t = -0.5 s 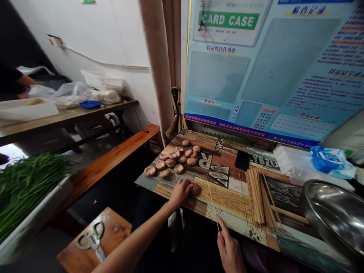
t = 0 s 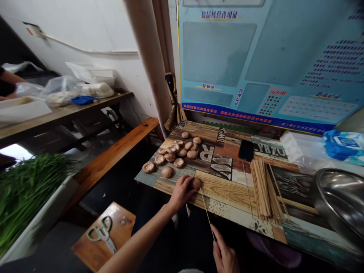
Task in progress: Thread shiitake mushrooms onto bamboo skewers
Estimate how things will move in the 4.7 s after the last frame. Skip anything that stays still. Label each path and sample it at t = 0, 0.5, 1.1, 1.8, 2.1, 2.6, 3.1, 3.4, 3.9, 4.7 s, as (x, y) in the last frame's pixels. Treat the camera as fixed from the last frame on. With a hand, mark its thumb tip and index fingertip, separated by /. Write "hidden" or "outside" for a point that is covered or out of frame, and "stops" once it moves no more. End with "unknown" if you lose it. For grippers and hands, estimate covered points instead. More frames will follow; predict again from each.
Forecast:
brown shiitake mushroom: (196, 184) (196, 183) (195, 183) (196, 193) (201, 200) (202, 201) (197, 191) (199, 189) (200, 187) (204, 187)
brown shiitake mushroom: (167, 172) (167, 172) (167, 172) (176, 175) (191, 179) (194, 176) (194, 175) (193, 175) (193, 174) (198, 175)
thin bamboo skewer: (207, 213) (207, 215) (203, 205) (205, 205) (212, 215) (210, 211) (205, 201) (206, 200) (206, 199) (213, 197)
left hand: (194, 189)/(194, 178) (195, 188)/(199, 180) (194, 188)/(200, 181) (179, 179)/(177, 169) (192, 185)/(191, 172) (193, 182)/(194, 171) (192, 180)/(197, 171) (202, 185)/(197, 169) (205, 187)/(201, 173) (199, 181)/(197, 170)
right hand: (216, 242)/(208, 225) (215, 244)/(207, 226) (209, 225)/(203, 210) (212, 220)/(208, 205) (217, 229)/(212, 213) (217, 229)/(210, 213) (211, 216)/(204, 203) (212, 213)/(206, 204) (211, 210)/(207, 206) (248, 195)/(247, 198)

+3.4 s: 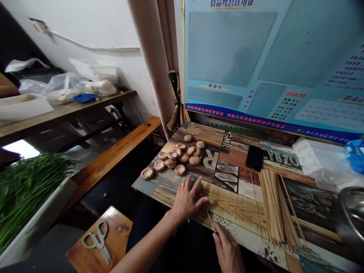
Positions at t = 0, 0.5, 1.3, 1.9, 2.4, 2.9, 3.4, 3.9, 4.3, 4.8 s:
thin bamboo skewer: (209, 216) (208, 213) (216, 214) (214, 211) (214, 212) (214, 211) (211, 213) (210, 212) stops
thin bamboo skewer: hidden hidden (250, 197) (210, 235) (212, 235) (210, 228) (207, 233) (205, 229) (202, 226) (200, 221)
left hand: (205, 197)/(200, 179) (207, 199)/(203, 183) (202, 193)/(199, 180) (199, 202)/(206, 194) (199, 202)/(205, 195) (196, 202)/(206, 195) (211, 210)/(209, 187) (210, 206)/(208, 187) stops
right hand: (215, 234)/(209, 220) (214, 229)/(209, 221) (257, 213)/(256, 216) (226, 272)/(218, 265) outside/(220, 266) (218, 253)/(214, 251) (212, 264)/(206, 254) unknown

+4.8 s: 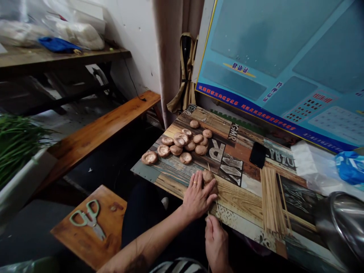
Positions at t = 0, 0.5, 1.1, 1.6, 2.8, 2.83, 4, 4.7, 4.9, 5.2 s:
brown shiitake mushroom: (212, 189) (213, 188) (215, 187) (237, 167) stops
brown shiitake mushroom: (207, 176) (207, 176) (214, 174) (235, 158) stops
brown shiitake mushroom: (185, 158) (185, 158) (185, 158) (188, 157) (200, 174) (200, 176) (202, 184) (212, 190) stops
thin bamboo skewer: (217, 203) (217, 205) (219, 197) (242, 180) stops
thin bamboo skewer: (208, 213) (210, 211) (217, 199) (239, 183) stops
thin bamboo skewer: hidden hidden hidden hidden (295, 191) (297, 190) (214, 214) (221, 214) stops
left hand: (216, 196)/(215, 180) (216, 196)/(215, 179) (209, 191)/(210, 175) (189, 163)/(190, 160) (197, 178)/(199, 170) (197, 179)/(199, 170) (200, 189)/(205, 182) (206, 193)/(210, 193) (203, 197)/(203, 198) (203, 196)/(201, 196)
right hand: (209, 218)/(203, 216) (211, 225)/(205, 222) (223, 209)/(217, 208) (269, 188)/(266, 191) (293, 199)/(288, 200) (295, 197)/(290, 198) (219, 235)/(214, 219) (224, 233)/(219, 218) (226, 234)/(221, 219) (228, 234)/(223, 220)

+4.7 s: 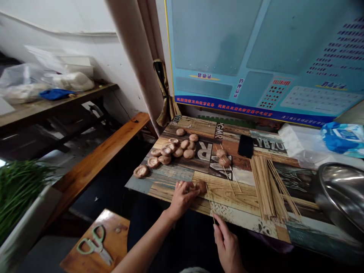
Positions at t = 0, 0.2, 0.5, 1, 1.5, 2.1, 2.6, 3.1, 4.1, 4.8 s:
brown shiitake mushroom: (201, 187) (200, 187) (200, 187) (188, 178) (184, 179) (192, 186) (191, 185) (190, 184) (199, 191) (196, 185)
brown shiitake mushroom: (189, 154) (189, 154) (189, 154) (189, 154) (189, 154) (189, 154) (189, 154) (189, 154) (192, 171) (192, 170)
thin bamboo skewer: (212, 209) (212, 209) (213, 210) (213, 211) (216, 208) (202, 211) (200, 209) (200, 213) (206, 202) (202, 193)
left hand: (196, 191)/(200, 191) (193, 196)/(194, 197) (193, 195)/(192, 196) (187, 184)/(192, 172) (189, 207)/(195, 199) (191, 192)/(191, 179) (191, 191)/(194, 180) (191, 190)/(195, 180) (190, 176)/(193, 165) (196, 175)/(195, 165)
right hand: (217, 226)/(211, 213) (218, 226)/(213, 213) (220, 226)/(214, 214) (218, 229)/(212, 217) (220, 228)/(214, 216) (208, 229)/(201, 214) (206, 225)/(199, 211) (198, 199)/(194, 194) (210, 211)/(206, 206) (205, 199)/(200, 200)

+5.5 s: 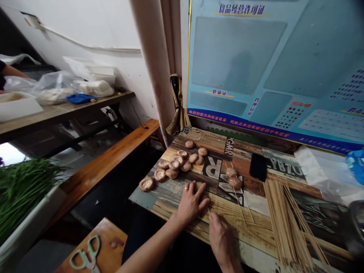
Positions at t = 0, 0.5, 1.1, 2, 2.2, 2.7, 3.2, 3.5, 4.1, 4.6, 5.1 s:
thin bamboo skewer: (209, 210) (209, 213) (213, 219) (213, 223) (213, 221) stops
thin bamboo skewer: hidden hidden (304, 213) (212, 241) (211, 240) (211, 236) (209, 235) (207, 230) (207, 234) (206, 234) (204, 229)
left hand: (207, 199)/(205, 185) (204, 197)/(204, 184) (193, 194)/(194, 184) (197, 215)/(207, 199) (196, 216)/(208, 200) (195, 219)/(210, 202) (195, 222)/(210, 202) (195, 224)/(210, 201) (210, 212)/(206, 189) (210, 211)/(206, 190) (211, 210)/(205, 190)
right hand: (212, 215)/(207, 219) (214, 220)/(211, 222) (318, 231)/(310, 232) outside/(211, 269) (221, 272)/(213, 265) (221, 270)/(212, 263) (219, 262)/(210, 259) (213, 248)/(207, 246) (209, 257)/(208, 252) (211, 254)/(207, 255) (210, 236)/(203, 235)

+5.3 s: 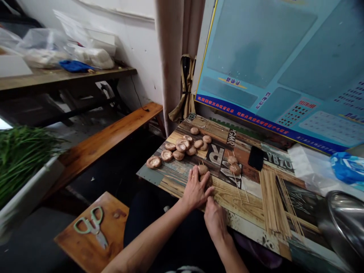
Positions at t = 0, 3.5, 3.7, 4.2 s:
brown shiitake mushroom: (207, 181) (255, 172) stops
brown shiitake mushroom: (202, 170) (255, 164) stops
thin bamboo skewer: (212, 194) (262, 187) stops
thin bamboo skewer: (206, 197) (254, 188) stops
left hand: (213, 188)/(209, 172) (210, 196)/(211, 183) (213, 196)/(211, 184) (212, 197)/(214, 185)
right hand: (211, 201)/(206, 198) (234, 255)/(222, 250) (232, 263)/(221, 256) unknown

